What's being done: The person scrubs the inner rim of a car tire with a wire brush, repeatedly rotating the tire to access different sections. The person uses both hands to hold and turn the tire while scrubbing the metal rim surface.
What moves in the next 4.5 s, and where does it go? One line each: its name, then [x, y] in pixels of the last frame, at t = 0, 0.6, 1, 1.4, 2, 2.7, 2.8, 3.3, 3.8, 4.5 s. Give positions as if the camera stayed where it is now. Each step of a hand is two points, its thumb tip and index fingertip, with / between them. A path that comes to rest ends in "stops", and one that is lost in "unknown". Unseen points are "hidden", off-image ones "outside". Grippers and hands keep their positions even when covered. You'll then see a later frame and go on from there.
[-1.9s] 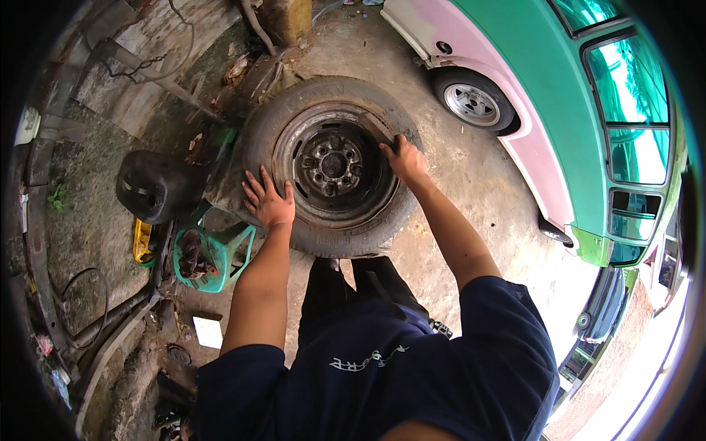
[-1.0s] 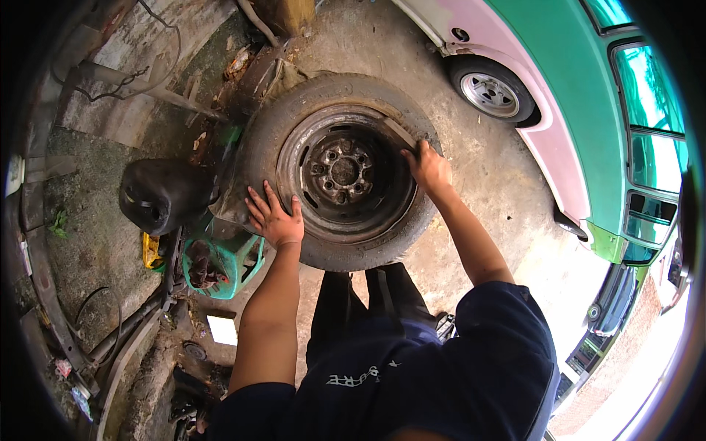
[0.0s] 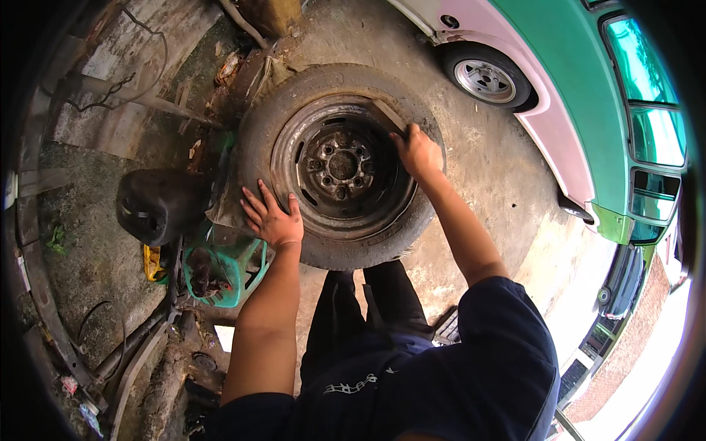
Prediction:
wooden-handled wire brush: [393, 118] [370, 105] [409, 137] [394, 121] [417, 174] [416, 154] [423, 141] [421, 170] [422, 175] [383, 214]
right hand: [390, 133]/[409, 132] [377, 123]/[398, 122] [405, 148]/[425, 149] [390, 135]/[412, 135] [417, 182]/[433, 187] [421, 174]/[430, 155] [422, 162]/[425, 137] [424, 194]/[424, 170] [423, 198]/[425, 175] [392, 231]/[392, 207]

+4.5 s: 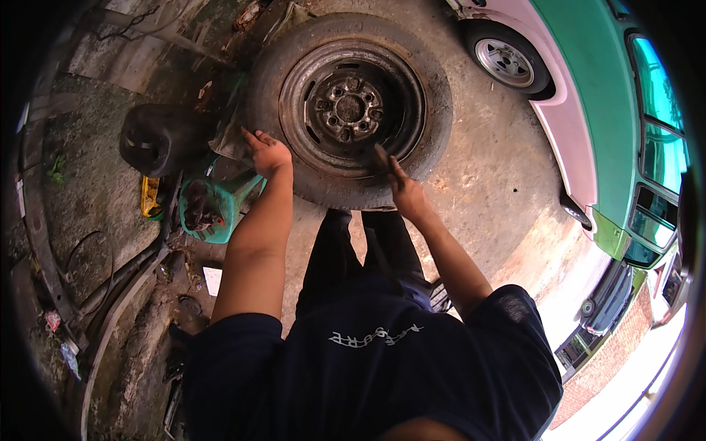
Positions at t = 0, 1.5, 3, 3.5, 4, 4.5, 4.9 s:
wooden-handled wire brush: [384, 160] [406, 77] [359, 54] [348, 55] [356, 49] [372, 55] [382, 61]
right hand: [390, 177]/[393, 154] [411, 107]/[408, 80] [381, 81]/[367, 56] [376, 76]/[358, 52] [374, 73]/[361, 48] [383, 82]/[373, 58] [384, 82]/[378, 56]

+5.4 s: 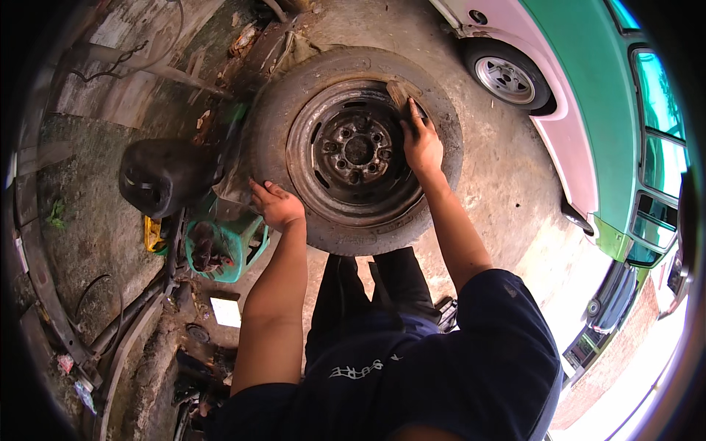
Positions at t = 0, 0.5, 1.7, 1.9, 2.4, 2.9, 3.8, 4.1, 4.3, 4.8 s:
wooden-handled wire brush: [402, 100] [404, 110] [411, 158] [415, 105] [390, 99] [406, 104] [397, 194] [414, 183] [380, 201] [380, 196]
right hand: [400, 123]/[406, 97] [420, 133]/[407, 106] [431, 167]/[421, 144] [431, 122]/[417, 99] [417, 123]/[402, 96] [426, 132]/[413, 105] [414, 220]/[409, 188] [424, 214]/[422, 184] [394, 229]/[394, 198] [386, 214]/[386, 195]

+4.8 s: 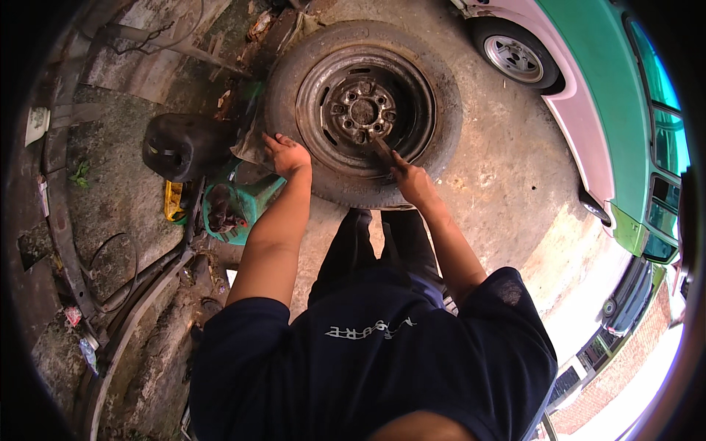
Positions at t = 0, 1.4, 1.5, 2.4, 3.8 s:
wooden-handled wire brush: [385, 152] [332, 101] [326, 125] [325, 103] [366, 155]
right hand: [391, 169]/[391, 152] [333, 124]/[339, 101] [336, 142]/[338, 117] [329, 127]/[334, 104] [380, 164]/[370, 145]

